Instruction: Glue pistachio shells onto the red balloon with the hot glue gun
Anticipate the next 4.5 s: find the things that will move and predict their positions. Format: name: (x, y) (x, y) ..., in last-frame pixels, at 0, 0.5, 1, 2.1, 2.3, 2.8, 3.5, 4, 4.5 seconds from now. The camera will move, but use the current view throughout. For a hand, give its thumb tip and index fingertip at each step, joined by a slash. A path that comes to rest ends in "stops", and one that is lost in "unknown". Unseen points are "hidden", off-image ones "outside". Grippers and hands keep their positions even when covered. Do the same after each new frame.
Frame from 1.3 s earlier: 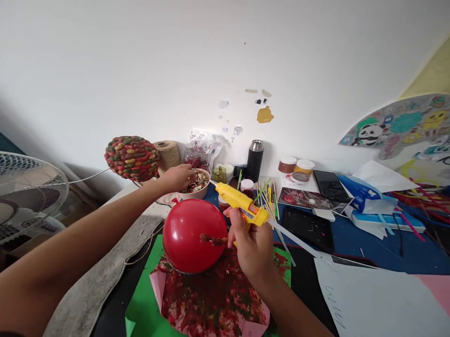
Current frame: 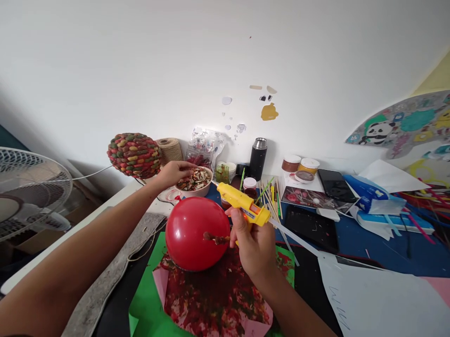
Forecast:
yellow hot glue gun: (243, 202) (243, 202) (247, 201) (232, 205) (232, 207) (231, 208) (245, 202) stops
red balloon: (198, 233) (198, 233) (197, 225) (192, 216) (192, 215) (190, 220) stops
painted pistachio shell: (196, 168) (170, 215) (184, 216) (162, 189) (158, 194) (165, 207) (167, 207) (165, 213) (164, 206)
left hand: (199, 173)/(197, 169) (175, 218)/(168, 206) (184, 221)/(181, 213) (163, 189)/(161, 183) (159, 194)/(157, 189) (164, 208)/(165, 203) (166, 210)/(164, 203) (165, 213)/(162, 208) (164, 207)/(161, 201)
right hand: (232, 208)/(224, 209) (233, 207)/(227, 216) (238, 205)/(231, 218) (223, 211)/(214, 217) (223, 212)/(214, 219) (222, 212)/(216, 222) (237, 205)/(228, 213) stops

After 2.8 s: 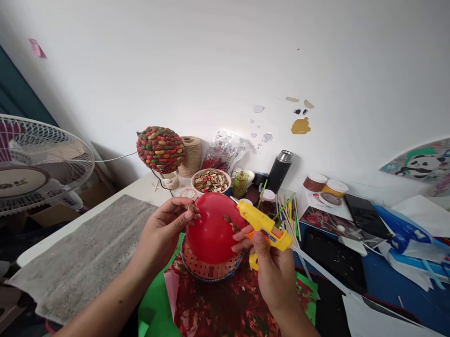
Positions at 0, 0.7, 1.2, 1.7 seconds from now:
yellow hot glue gun: (264, 224) (283, 221) stops
right hand: (256, 227)/(243, 235) (277, 223)/(258, 229) stops

